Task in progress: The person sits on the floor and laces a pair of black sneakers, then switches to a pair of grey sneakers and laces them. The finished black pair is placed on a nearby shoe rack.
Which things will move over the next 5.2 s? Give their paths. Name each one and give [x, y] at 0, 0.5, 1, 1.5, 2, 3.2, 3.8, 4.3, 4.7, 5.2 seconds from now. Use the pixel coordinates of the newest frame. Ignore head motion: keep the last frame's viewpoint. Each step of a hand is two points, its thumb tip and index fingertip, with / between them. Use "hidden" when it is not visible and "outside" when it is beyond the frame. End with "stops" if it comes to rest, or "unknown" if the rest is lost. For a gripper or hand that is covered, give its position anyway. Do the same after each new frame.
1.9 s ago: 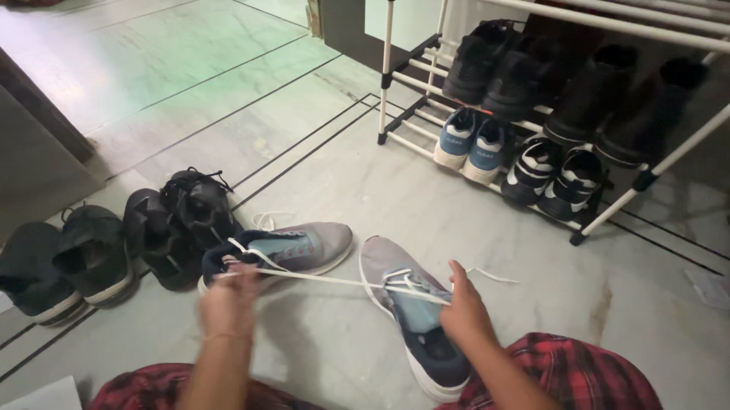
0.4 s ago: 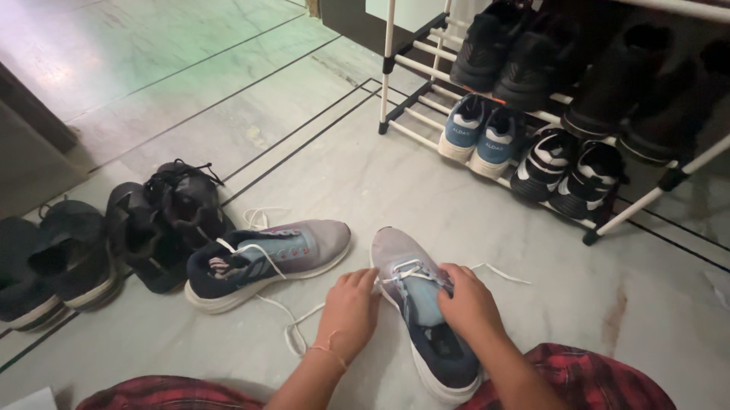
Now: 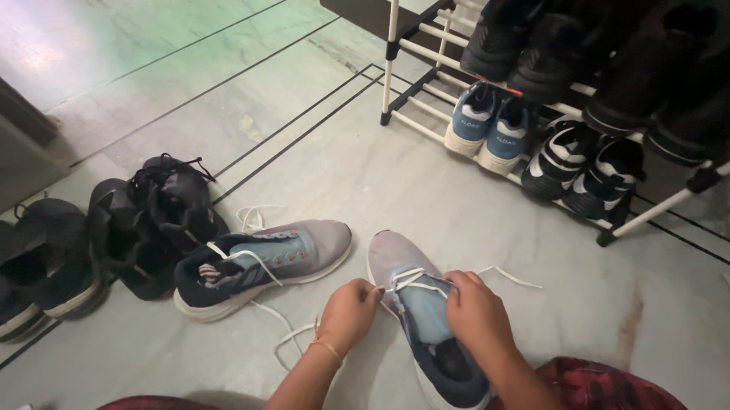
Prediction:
grey and navy sneaker: [424, 315] [415, 311] [412, 311] [406, 326] [393, 361] [384, 350] [384, 350] [384, 350] [384, 350] [379, 344]
white shoelace: [399, 284] [394, 288] [397, 285] [386, 293] [380, 320] [387, 289] [408, 307] [360, 284] [381, 308] [363, 299]
left hand: [379, 290]/[373, 295] [374, 283]/[378, 309] [386, 294]/[383, 299] [386, 310]/[362, 295] [360, 338]/[346, 312] [354, 294]/[358, 289] [401, 314]/[407, 297] [282, 285]/[278, 280] [385, 315]/[385, 291] [356, 288]/[358, 289]
right hand: [452, 290]/[444, 275] [441, 296]/[422, 273] [420, 292]/[416, 274] [410, 303]/[401, 291] [403, 317]/[401, 311] [430, 295]/[426, 304] [417, 306]/[414, 312] [446, 287]/[439, 293] [393, 304]/[388, 303] [376, 325]/[386, 301]

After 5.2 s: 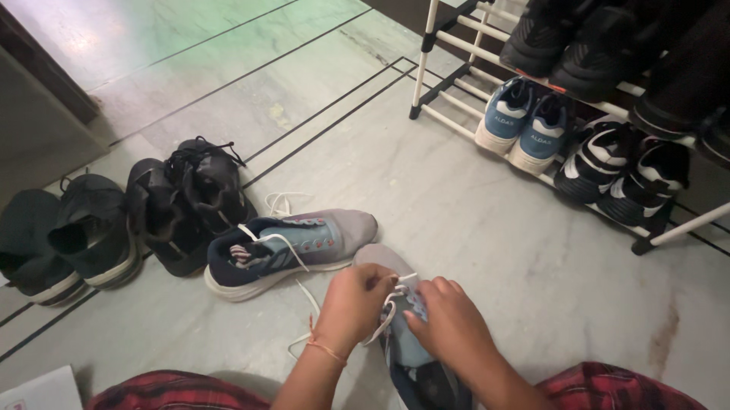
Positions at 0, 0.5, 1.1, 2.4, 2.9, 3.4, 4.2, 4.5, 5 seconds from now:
white shoelace: [398, 288] [412, 287] [411, 288] [409, 289] [411, 289] [409, 287] [410, 287] [428, 292] [437, 296]
left hand: [392, 277]/[392, 279] [407, 291]/[404, 290] [409, 293]/[403, 298] [410, 294]/[407, 301] [406, 295]/[407, 300] [407, 297]/[407, 300] [409, 309]/[388, 262] [397, 312]/[367, 263] [383, 316]/[364, 266]
right hand: [408, 316]/[419, 293] [426, 295]/[420, 295] [427, 295]/[421, 296] [425, 296]/[424, 292] [422, 308]/[427, 276] [428, 301]/[412, 289] [426, 281]/[424, 285] [492, 263]/[489, 259] [661, 272]/[656, 266]

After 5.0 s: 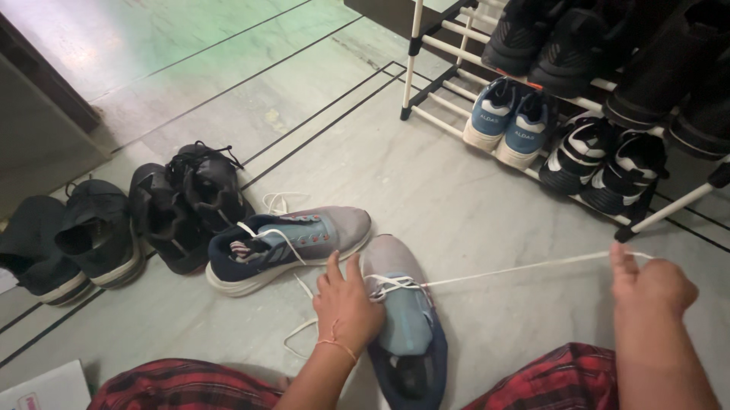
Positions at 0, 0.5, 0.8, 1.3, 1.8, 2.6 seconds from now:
white shoelace: [424, 285] [397, 286] [410, 291] [393, 291] [396, 291] [390, 291]
left hand: [370, 301]/[351, 254] [380, 306]/[342, 266] [361, 305]/[345, 274] [372, 305]/[358, 299] [366, 297]/[355, 296] [352, 297]/[350, 286]
right hand: [630, 251]/[626, 247] [419, 288]/[422, 297] [477, 291]/[484, 294] [432, 290]/[429, 282] [419, 296]/[417, 295] [411, 320]/[425, 292]

